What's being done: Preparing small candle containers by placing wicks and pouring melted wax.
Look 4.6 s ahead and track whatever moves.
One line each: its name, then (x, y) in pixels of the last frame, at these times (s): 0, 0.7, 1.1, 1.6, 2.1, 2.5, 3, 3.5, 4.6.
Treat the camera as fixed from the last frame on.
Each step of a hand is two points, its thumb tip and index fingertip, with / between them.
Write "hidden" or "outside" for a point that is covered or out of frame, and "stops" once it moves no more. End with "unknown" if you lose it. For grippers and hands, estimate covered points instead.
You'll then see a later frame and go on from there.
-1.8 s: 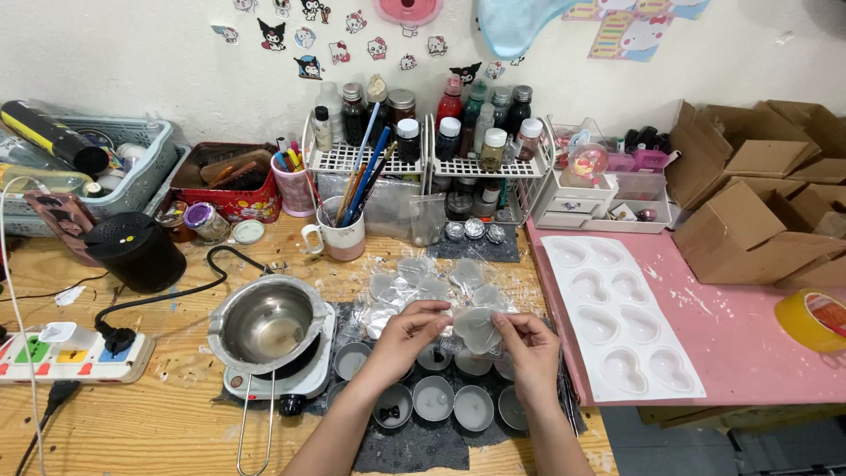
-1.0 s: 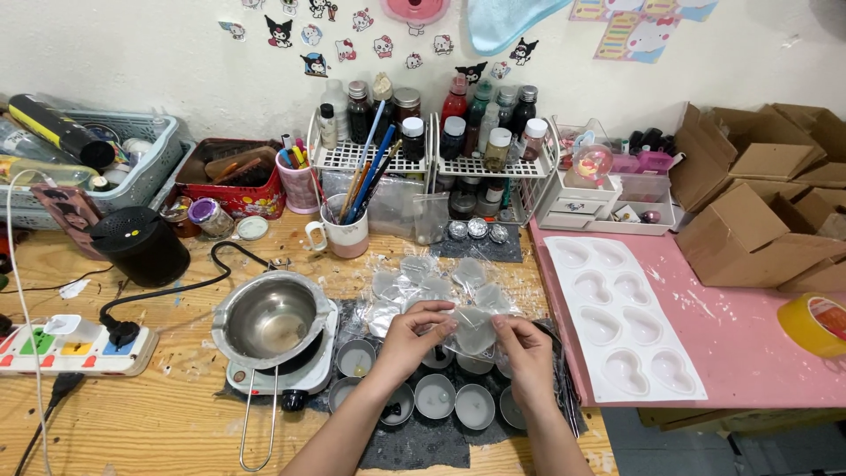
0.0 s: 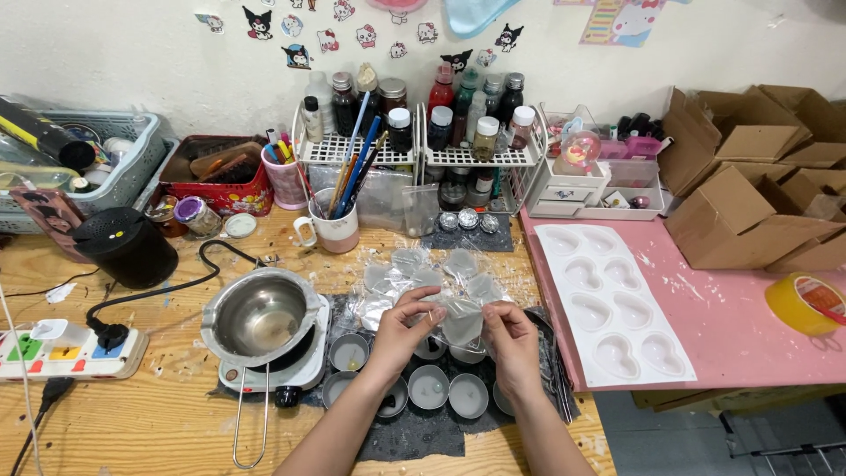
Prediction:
gray heart-shaped wax piece: (460, 321) (463, 322) (461, 324) (439, 299) (305, 299) (268, 326) (266, 318) (271, 332) (271, 332)
clear plastic wrapper: (463, 321) (466, 324) (471, 324) (517, 316) (522, 326) (522, 335) (529, 336) (521, 330) (470, 324)
left hand: (441, 315)/(444, 312) (447, 316)/(449, 310) (451, 319)/(452, 307) (422, 298)/(424, 291) (284, 303)/(283, 289) (258, 325)/(257, 309) (271, 334)/(257, 309) (404, 346)/(403, 319) (443, 303)/(447, 295)
right hand: (489, 312)/(485, 313) (492, 311)/(486, 314) (494, 311)/(484, 309) (543, 297)/(532, 295) (546, 300)/(538, 297) (542, 301)/(534, 299) (541, 302)/(532, 299) (535, 300)/(524, 297) (503, 313)/(497, 307)

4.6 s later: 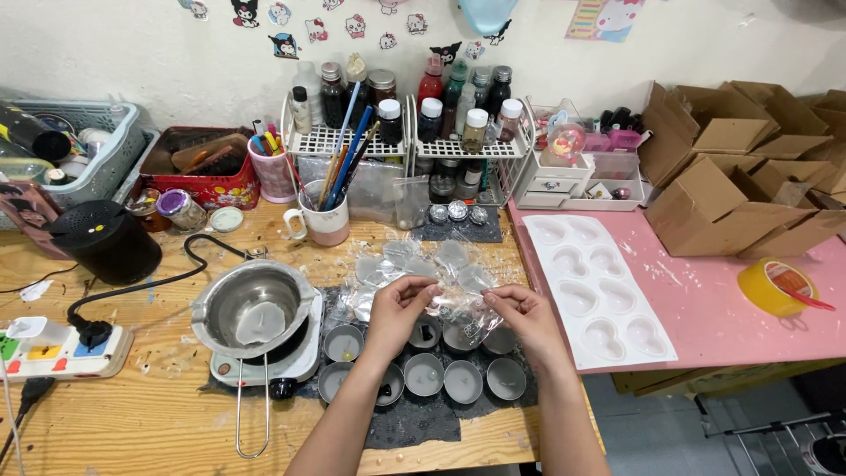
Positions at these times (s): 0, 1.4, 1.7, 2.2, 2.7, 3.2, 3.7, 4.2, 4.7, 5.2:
clear plastic wrapper: (461, 307) (492, 260) (490, 259) (497, 254) stops
gray heart-shaped wax piece: (475, 279) (475, 279) (475, 279) (475, 279) (475, 279) (455, 284) (445, 281) (442, 287) (435, 283) (447, 271)
clear plastic wrapper: (477, 280) (477, 280) (477, 280) (477, 280) (477, 280) (456, 287) (444, 285) (445, 290) (443, 286) (452, 275)
left hand: (432, 291)/(436, 283) (433, 298)/(431, 288) (432, 298)/(431, 288) (431, 299)/(428, 288) (431, 301)/(428, 289) (432, 303)/(427, 292) (434, 289)/(424, 266) (413, 277)/(421, 274) (435, 288)/(420, 261) (455, 304)/(457, 291)
right hand: (491, 299)/(485, 294) (492, 262)/(493, 248) (488, 261)/(490, 244) (508, 254)/(513, 228) (496, 259)/(492, 255) (458, 291)/(472, 277) (452, 287)/(456, 268) (473, 301)/(467, 294) (472, 298)/(470, 289) (473, 298)/(475, 296)

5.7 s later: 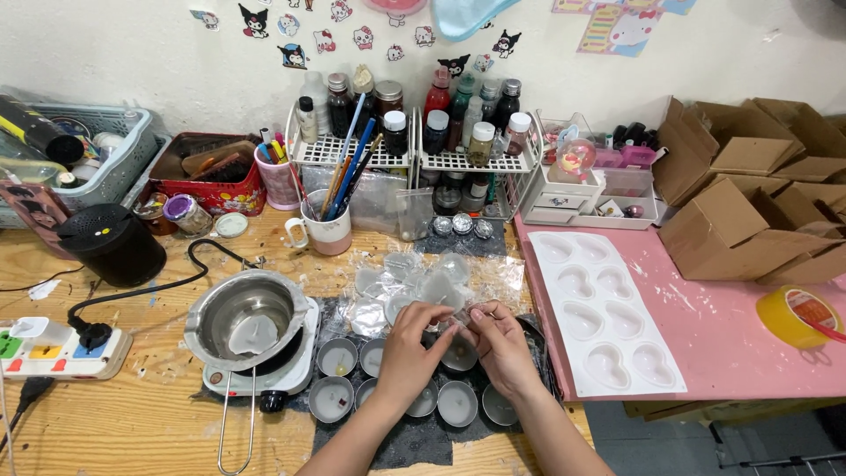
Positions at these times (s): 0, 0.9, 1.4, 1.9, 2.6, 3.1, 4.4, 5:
gray heart-shaped wax piece: (443, 291) (467, 308) (492, 301) (480, 304) (469, 307) (459, 310) (454, 305) (438, 298)
clear plastic wrapper: (448, 299) (467, 316) (481, 309) (473, 309) (468, 308) (462, 311) (464, 306) (493, 293)
left hand: (454, 331)/(448, 312) (457, 344)/(457, 333) (444, 338)/(449, 326) (449, 330)/(446, 323) (448, 331)/(447, 311) (443, 325)/(443, 312) (437, 317)/(435, 307) (430, 312)/(427, 302)
right hand: (479, 313)/(477, 313) (488, 310)/(479, 310) (508, 298)/(498, 296) (498, 302)/(492, 295) (487, 310)/(480, 299) (479, 313)/(473, 305) (488, 308)/(476, 302) (516, 295)/(505, 293)

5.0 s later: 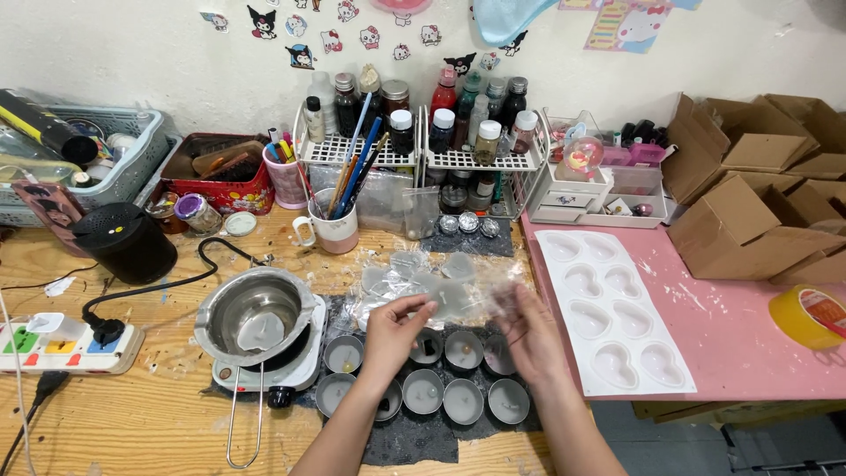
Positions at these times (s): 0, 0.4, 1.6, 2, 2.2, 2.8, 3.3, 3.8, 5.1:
gray heart-shaped wax piece: (443, 295) (420, 290) (263, 325) stops
clear plastic wrapper: (497, 290) (518, 293) (517, 311) (514, 312) (511, 314) (498, 313) (494, 317) (543, 323) (529, 307)
left hand: (435, 309)/(432, 299) (406, 303)/(400, 288) (252, 315)/(249, 308) (363, 360)/(363, 352) (429, 365)/(426, 357) (473, 326)/(455, 292) (453, 292)/(454, 287) (459, 292)/(465, 282) (466, 276)/(477, 276)
right hand: (521, 292)/(510, 290) (539, 289)/(530, 282) (529, 294)/(523, 287) (524, 295)/(517, 290) (522, 296)/(515, 291) (517, 302)/(511, 297) (509, 306)/(512, 304) (515, 305)/(508, 300) (525, 300)/(537, 294)

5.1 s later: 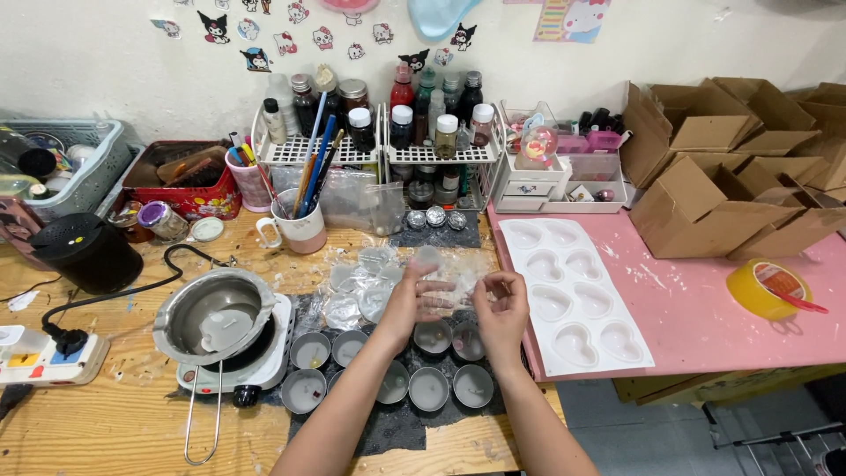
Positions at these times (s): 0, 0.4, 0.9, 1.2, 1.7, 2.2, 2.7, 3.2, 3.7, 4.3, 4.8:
clear plastic wrapper: (456, 282) (453, 288) (469, 273) (468, 269) (475, 268) stops
gray heart-shaped wax piece: (426, 258) (426, 258) (426, 258) (426, 258) (426, 258) (426, 258) (426, 258) (426, 258) (432, 258) (444, 289) (417, 308)
clear plastic wrapper: (427, 259) (427, 259) (427, 259) (427, 259) (427, 259) (427, 259) (427, 259) (427, 259) (434, 262) (446, 292) (419, 309)
left hand: (420, 264)/(435, 265) (434, 276)/(439, 275) (471, 253)/(454, 251) (476, 257)/(478, 245) (472, 244)/(475, 232) (464, 251)/(468, 241) (472, 239)/(470, 235) (437, 227)/(434, 220) (430, 277)/(414, 250) (447, 307)/(439, 282) (423, 306)/(422, 283)
right hand: (478, 285)/(489, 278) (475, 291)/(484, 285) (559, 299)/(552, 280) (562, 294)/(548, 275) (560, 291)/(542, 276) (559, 289)/(538, 277) (547, 283)/(530, 281) (504, 279)/(497, 284) (479, 286)/(474, 290) (464, 291)/(457, 294) (440, 312)/(435, 299)

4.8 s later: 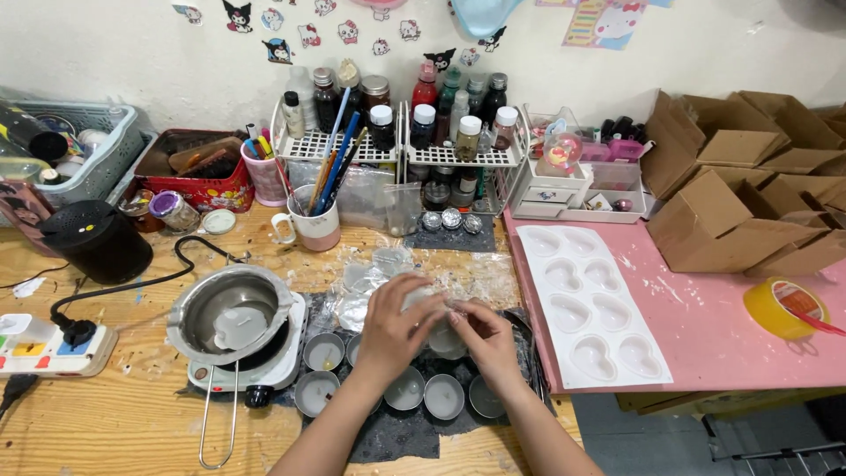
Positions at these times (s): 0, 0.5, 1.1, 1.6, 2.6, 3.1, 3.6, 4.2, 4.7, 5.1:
gray heart-shaped wax piece: (434, 317) (433, 339) (439, 336) (444, 314) (454, 303) (447, 310) stops
clear plastic wrapper: (436, 319) (433, 332) (435, 332) (431, 312) (448, 304) (448, 313) stops
left hand: (438, 315)/(439, 292) (438, 320)/(440, 302) (417, 304)/(416, 298) (390, 284)/(390, 282) (415, 307)/(428, 297) (430, 316)/(432, 305) (431, 313)/(429, 308) stops
right hand: (454, 320)/(449, 306) (444, 331)/(442, 317) (451, 324)/(445, 316) (456, 317)/(450, 317) (481, 301)/(476, 298) (478, 304)/(468, 300) (480, 303)/(466, 300) (480, 304)/(469, 302) (474, 306)/(467, 300) (481, 303)/(471, 297)

